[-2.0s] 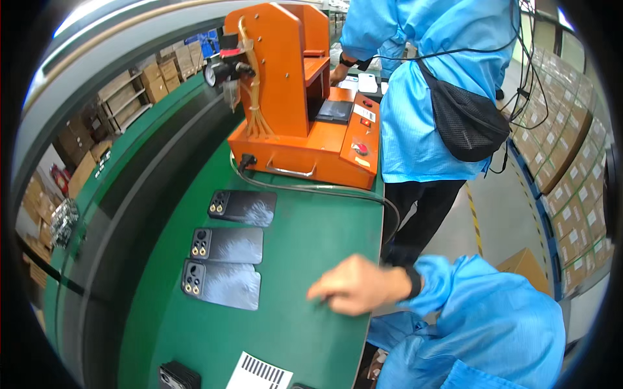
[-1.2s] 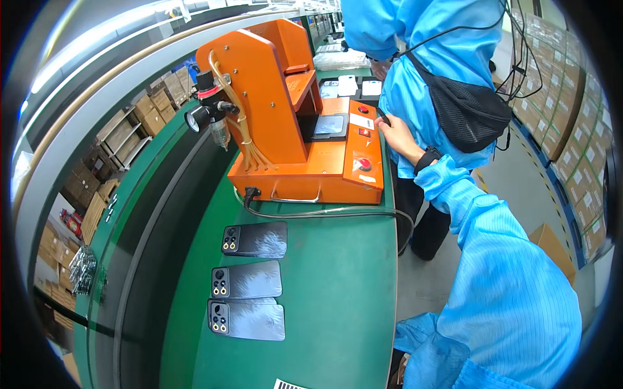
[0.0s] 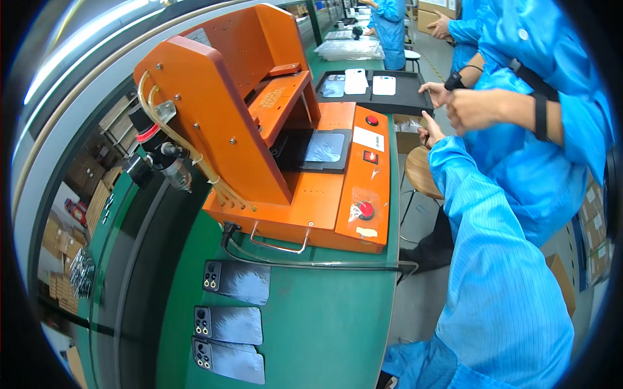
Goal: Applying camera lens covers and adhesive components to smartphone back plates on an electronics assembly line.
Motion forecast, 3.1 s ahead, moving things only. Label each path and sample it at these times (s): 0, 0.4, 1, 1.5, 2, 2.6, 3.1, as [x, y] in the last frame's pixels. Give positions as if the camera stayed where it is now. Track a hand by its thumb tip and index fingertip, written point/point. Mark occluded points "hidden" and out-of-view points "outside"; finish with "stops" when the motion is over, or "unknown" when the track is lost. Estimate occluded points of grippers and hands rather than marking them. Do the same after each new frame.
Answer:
black foam tray: [375, 90] [374, 89] [381, 80] [423, 72] [544, 71] [537, 225] [411, 346]
stack of lavender back plates: [356, 82] [357, 80] [364, 72] [395, 60] [457, 47] [459, 178] [370, 349]
small black stick tool: [425, 134] [409, 125] [418, 108] hidden hidden hidden hidden
right hand: [421, 108]/[421, 121] [412, 93]/[407, 102] [422, 82]/[420, 84] [470, 84]/[464, 85] [510, 172]/[505, 188] [547, 204]/[535, 205] [522, 258]/[506, 261]

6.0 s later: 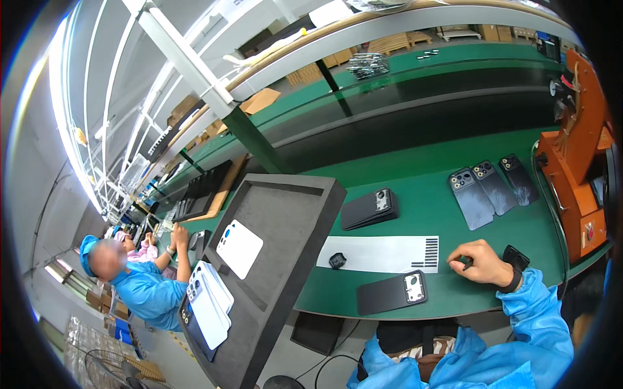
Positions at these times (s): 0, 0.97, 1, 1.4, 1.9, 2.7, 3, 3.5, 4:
black foam tray: [258, 272] [280, 268] [278, 268] [282, 273] [301, 277] [307, 281] [308, 280] [304, 273] [275, 275]
stack of dark blue back plates: [370, 208] [370, 208] [370, 208] [377, 208] [385, 204] [378, 195] [382, 185] [323, 163] [294, 216]
stack of lavender back plates: [210, 303] [230, 294] [230, 295] [230, 301] [244, 297] [261, 294] [267, 291] [265, 293] [254, 283]
small black stick tool: [463, 261] [411, 200] [409, 198] [391, 180] [388, 181] [398, 178] [404, 167] [353, 130] [315, 186]
left hand: [237, 377]/[216, 378] [252, 369]/[249, 369] [248, 373]/[244, 371] [253, 375]/[235, 383] [259, 374]/[239, 380] [278, 370]/[262, 370] [267, 366]/[269, 357] [280, 364]/[275, 358] [264, 342]/[267, 330]
right hand: [451, 266]/[450, 262] [382, 213]/[389, 185] [378, 208]/[389, 183] [393, 197]/[412, 192] [391, 194]/[407, 196] [401, 192]/[410, 193] [408, 178]/[415, 180] [358, 145]/[366, 140] [323, 196]/[327, 193]

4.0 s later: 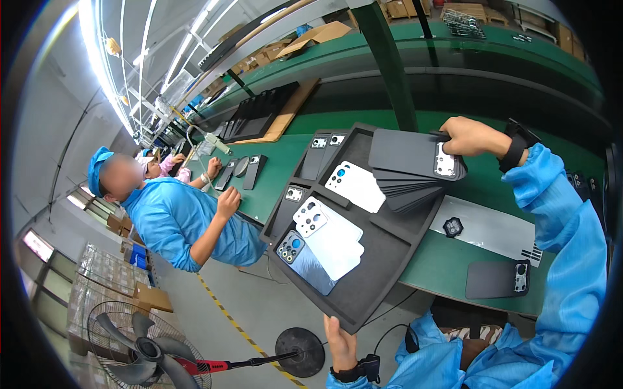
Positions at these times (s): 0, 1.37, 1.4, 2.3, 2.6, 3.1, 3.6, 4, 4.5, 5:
black foam tray: [350, 229] [370, 217] [370, 217] [370, 217] [370, 217] [370, 217] [351, 230] [354, 227] [354, 226] [364, 233]
stack of dark blue back plates: [414, 163] [420, 189] [420, 189] [388, 162] [366, 162] [358, 146] [358, 152] [362, 154] [368, 154] [380, 161]
stack of lavender back plates: [329, 237] [363, 207] [363, 207] [363, 207] [363, 207] [363, 207] [332, 244] stops
small black stick tool: [439, 133] [424, 158] [424, 157] hidden hidden hidden hidden hidden hidden hidden
left hand: [331, 316]/[333, 298] [405, 213]/[414, 160] [404, 214]/[414, 162] [409, 204]/[381, 155] [404, 198]/[400, 184] [378, 216]/[338, 176] [328, 320]/[312, 308] [338, 314]/[322, 300] [338, 313]/[322, 300] [340, 322]/[319, 306]
right hand: [449, 148]/[448, 145] [440, 167]/[434, 157] [440, 168]/[434, 157] [424, 151]/[394, 137] [383, 191]/[381, 134] [370, 173]/[373, 127] [368, 170]/[360, 133] [371, 173]/[365, 134] [369, 171]/[371, 129] [404, 153]/[421, 150]

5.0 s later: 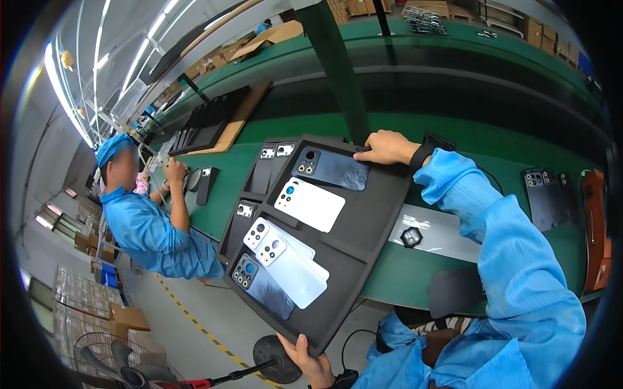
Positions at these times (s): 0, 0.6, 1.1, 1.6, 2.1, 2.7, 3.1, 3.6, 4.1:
black foam tray: [319, 241] [380, 258] [463, 206] [477, 152] [450, 146] [437, 162] [437, 162] [438, 163] [445, 163]
stack of dark blue back plates: [331, 167] [420, 185] [521, 151] [520, 123] [483, 123] [471, 134] [477, 136] [477, 140] [484, 141]
stack of lavender back plates: [286, 263] [332, 279] [431, 200] [444, 130] [421, 126] [411, 133] [413, 132] [407, 133] [416, 134]
small pile of blue back plates: [538, 198] [538, 198] [538, 198] [538, 198] [538, 198] [538, 198] [536, 214] [532, 206] [538, 203]
small black stick tool: hidden [469, 174] [556, 160] [547, 131] [516, 124] [505, 138] hidden hidden hidden
left hand: [303, 335]/[281, 319] [315, 369]/[293, 342] [395, 297]/[370, 252] [402, 156]/[394, 142] [381, 159]/[373, 140] [363, 164]/[363, 146] [354, 163]/[354, 146] [346, 163]/[349, 146] [351, 157]/[341, 140]
right hand: [356, 158]/[374, 153] [459, 184]/[472, 181] [549, 163]/[555, 167] [542, 135]/[549, 142] [514, 130]/[519, 135] [502, 143]/[509, 147] [519, 209]/[525, 174] [521, 200]/[525, 174] [531, 195]/[534, 168]

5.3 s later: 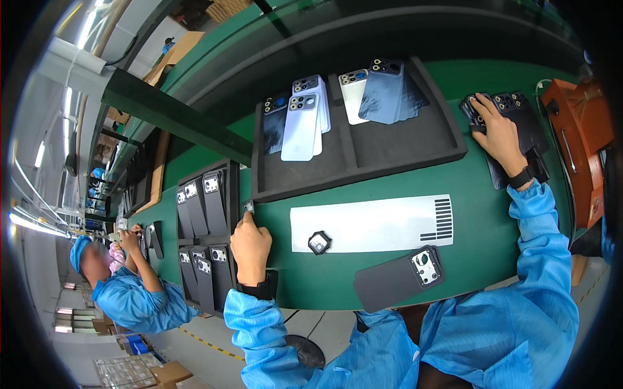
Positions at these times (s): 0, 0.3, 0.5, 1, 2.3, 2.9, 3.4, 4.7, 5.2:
stack of dark blue back plates: [391, 92] [391, 92] [391, 92] [391, 92] [391, 92] [391, 84] [400, 85] [406, 75] [406, 75]
stack of lavender back plates: [305, 119] [305, 119] [305, 119] [305, 119] [305, 119] [305, 119] [305, 119] [311, 117] [312, 107]
grey phone back plate: [250, 233] [232, 241] [212, 242] [192, 208] hidden hidden hidden hidden hidden
small black stick tool: hidden hidden hidden hidden [485, 151] hidden hidden [318, 171] [322, 152]
left hand: [257, 229]/[248, 215] [218, 232]/[224, 226] [195, 235]/[202, 227] [192, 204]/[189, 196] [275, 205]/[268, 186] [301, 207]/[294, 187] [302, 208]/[296, 189] [308, 207]/[300, 187] [309, 205]/[302, 186]
right hand: [478, 130]/[474, 101] [479, 131]/[474, 100] [480, 131]/[474, 101] [480, 131]/[475, 102] [477, 137]/[474, 121] [369, 123]/[362, 98] [394, 119]/[390, 102] [323, 167]/[299, 162] [326, 148]/[306, 140]

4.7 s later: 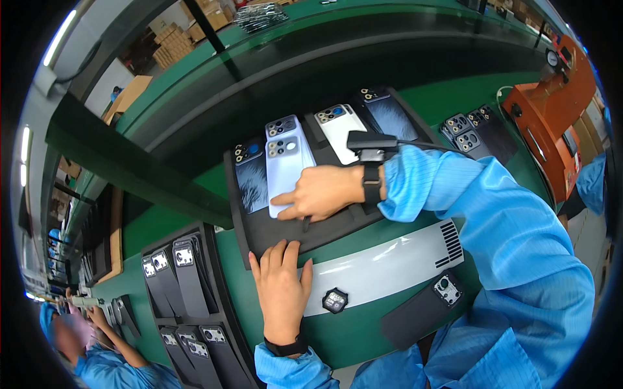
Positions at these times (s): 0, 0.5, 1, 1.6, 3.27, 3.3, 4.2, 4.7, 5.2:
stack of lavender back plates: [288, 163] [288, 151] [284, 153] [292, 166] [281, 168] [280, 169] [275, 170] [276, 151] [281, 154]
small black stick tool: [306, 223] [307, 201] [298, 195] [281, 122] hidden hidden hidden hidden hidden
left hand: [306, 264]/[294, 244] [306, 261]/[295, 242] [306, 263]/[293, 243] [307, 220]/[293, 225] [304, 187]/[260, 157] [304, 187]/[260, 157] [291, 186]/[246, 158] [299, 161]/[255, 136] [307, 184]/[264, 145]
right hand: [310, 217]/[283, 215] [311, 196]/[287, 190] [302, 194]/[279, 178] [273, 134]/[283, 118] [264, 129]/[278, 120] [264, 128]/[278, 120] [264, 116]/[285, 124] [265, 114]/[279, 119] [276, 129]/[277, 118]

